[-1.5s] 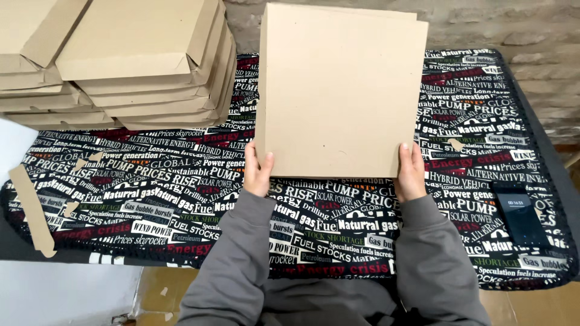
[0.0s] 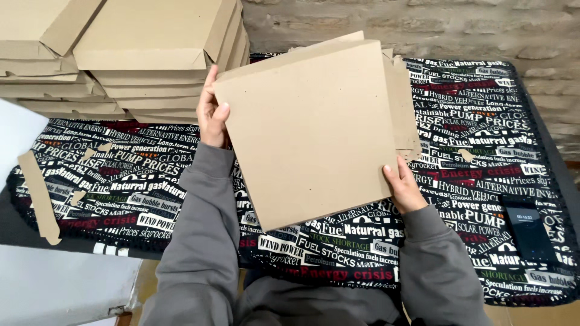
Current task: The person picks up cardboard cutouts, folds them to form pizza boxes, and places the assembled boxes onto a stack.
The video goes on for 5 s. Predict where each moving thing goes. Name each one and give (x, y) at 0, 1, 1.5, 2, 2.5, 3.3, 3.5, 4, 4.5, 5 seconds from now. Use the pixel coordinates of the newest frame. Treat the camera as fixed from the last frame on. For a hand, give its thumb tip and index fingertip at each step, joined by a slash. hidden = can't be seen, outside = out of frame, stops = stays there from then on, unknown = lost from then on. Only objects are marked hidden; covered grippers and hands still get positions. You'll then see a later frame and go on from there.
brown cardboard pizza box: (308, 134) (305, 145) (328, 127) (339, 115) (209, 41) (126, 22) (128, 11) (130, 25) stops
brown cardboard pizza box lid: (399, 104) (399, 104) (399, 104) (399, 104) (399, 104) (399, 104) (399, 104) (346, 98) (343, 106) (337, 109)
left hand: (224, 103)/(226, 96) (229, 93)/(224, 73) (272, 140)/(258, 109) (273, 162)/(263, 135) (111, 76)/(127, 83) (215, 61)/(184, 42) (200, 45)/(182, 29) (285, 141)/(286, 128) (284, 129)/(286, 130) (279, 154)/(278, 147)
right hand: (386, 164)/(388, 149) (382, 164)/(381, 150) (393, 158)/(395, 145) (401, 159)/(403, 143) (402, 164)/(384, 148) (384, 168)/(373, 154) (379, 170)/(373, 156) (372, 172)/(371, 159) (367, 167)/(374, 144) (356, 149)/(358, 151)

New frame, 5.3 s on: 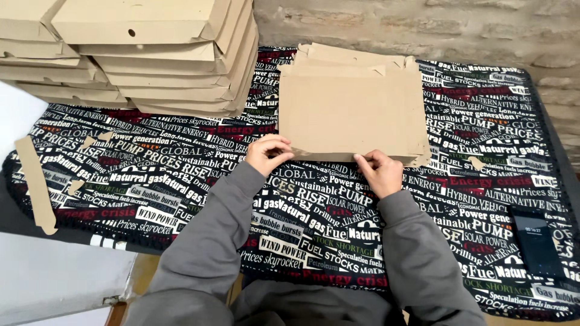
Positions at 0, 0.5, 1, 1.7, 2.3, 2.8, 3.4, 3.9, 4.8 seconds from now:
left hand: (293, 154)/(290, 148) (302, 164)/(299, 144) (285, 151)/(280, 146) (337, 198)/(342, 168) (262, 132)/(262, 120) (273, 137)/(272, 133) (279, 148)/(283, 144) (291, 158)/(290, 138) (280, 144)/(273, 139)
right hand: (358, 156)/(363, 161) (353, 160)/(358, 164) (414, 144)/(411, 140) (365, 152)/(391, 144) (402, 145)/(407, 133) (402, 142)/(406, 130) (409, 144)/(414, 138) (404, 142)/(410, 134) (434, 139)/(411, 130)

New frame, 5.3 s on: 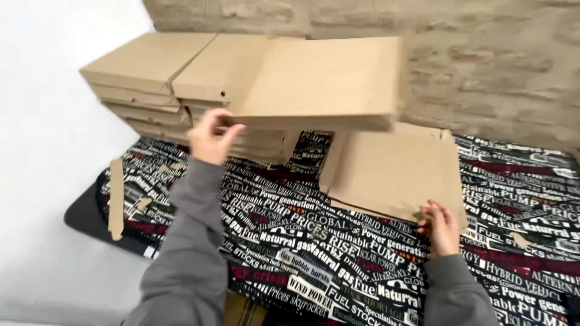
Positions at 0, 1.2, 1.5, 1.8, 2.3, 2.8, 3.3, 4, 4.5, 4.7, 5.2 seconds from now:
brown cardboard pizza box lid: (317, 81) (242, 64) stops
brown cardboard pizza box base: (394, 172) (394, 172) (398, 169) (395, 168) (397, 170) (400, 172) (398, 172) (393, 189) (394, 208) stops
left hand: (244, 125)/(232, 115) (338, 195)/(336, 180) (341, 196)/(340, 189) (351, 188)/(350, 190) (336, 200)/(335, 199) (344, 202)/(339, 195) (340, 204)/(340, 197) (307, 193)/(305, 187) (303, 201)/(303, 194) stops
right hand: (433, 205)/(430, 202) (416, 207)/(416, 200) (409, 211)/(410, 203) (398, 214)/(402, 202) (403, 213)/(410, 212) (396, 216)/(401, 214) (387, 219)/(389, 210) (486, 200)/(478, 199) (491, 213)/(486, 201) (494, 213)/(484, 200) (500, 212)/(479, 201)

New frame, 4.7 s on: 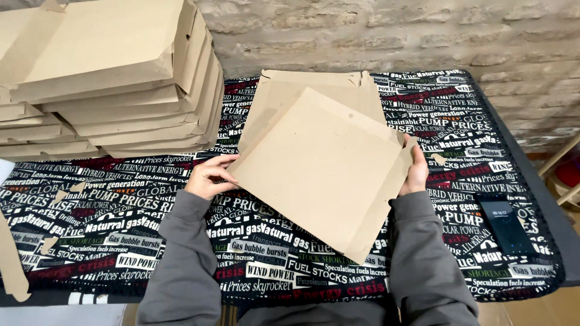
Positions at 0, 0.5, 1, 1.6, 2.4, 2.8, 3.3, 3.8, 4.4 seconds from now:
brown cardboard pizza box lid: (107, 47) (107, 47) (107, 47) (107, 47) (103, 47) (110, 44) (371, 72) (326, 127) (320, 129)
brown cardboard pizza box base: (324, 170) (323, 173) (321, 173) (311, 137) (309, 140) (310, 141) (312, 175) (321, 187) (317, 185)
left hand: (239, 187)/(236, 180) (241, 187)/(238, 179) (244, 188)/(241, 181) (263, 179)/(260, 173) (173, 77)/(166, 38) (176, 43)/(184, 18) (253, 116)/(231, 90) (276, 164)/(254, 163) (270, 163)/(252, 164)
right hand: (414, 144)/(404, 134) (418, 142)/(400, 136) (413, 146)/(399, 139) (381, 147)/(377, 141) (380, 164)/(374, 144) (380, 163)/(373, 145) (427, 159)/(403, 134) (375, 150)/(383, 147) (366, 151)/(375, 153)

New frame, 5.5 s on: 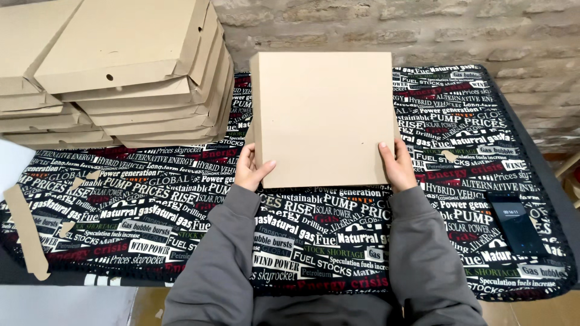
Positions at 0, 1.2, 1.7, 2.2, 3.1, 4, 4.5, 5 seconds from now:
brown cardboard pizza box lid: (324, 120) (285, 173) (287, 176) (288, 187) (313, 206) (336, 153) (324, 129) (182, 49)
left hand: (275, 162)/(262, 144) (188, 144)/(206, 131) (198, 142)/(201, 131) (220, 145)/(216, 138) (242, 151)/(251, 150) (274, 163)/(266, 138) (249, 150)/(241, 128) (80, 90)/(78, 89)
right hand: (383, 142)/(386, 138) (349, 162)/(345, 153) (348, 163)/(344, 156) (347, 168)/(346, 175) (366, 153)/(362, 145) (403, 138)/(409, 131) (407, 135)/(387, 125) (380, 144)/(368, 139)

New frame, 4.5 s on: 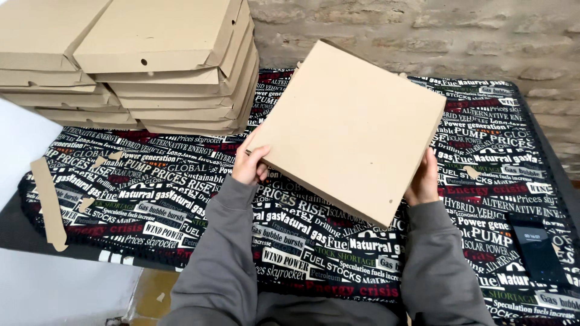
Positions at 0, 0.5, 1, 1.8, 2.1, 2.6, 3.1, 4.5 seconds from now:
brown cardboard pizza box lid: (346, 132) (209, 40) (119, 25) (113, 22) (90, 17) (24, 23) (21, 20) (61, 20)
left hand: (270, 146)/(263, 123) (116, 72)/(114, 71) (43, 33)/(3, 53) (179, 64)/(180, 35) (141, 62)/(147, 30) (63, 51)/(80, 48) (80, 65)/(85, 43) (280, 146)/(280, 143)
right hand: (430, 145)/(411, 134) (400, 153)/(389, 146) (384, 162)/(375, 155) (370, 169)/(366, 160) (369, 169)/(365, 160) (369, 171)/(364, 162) (369, 172)/(365, 163) (383, 162)/(383, 160)

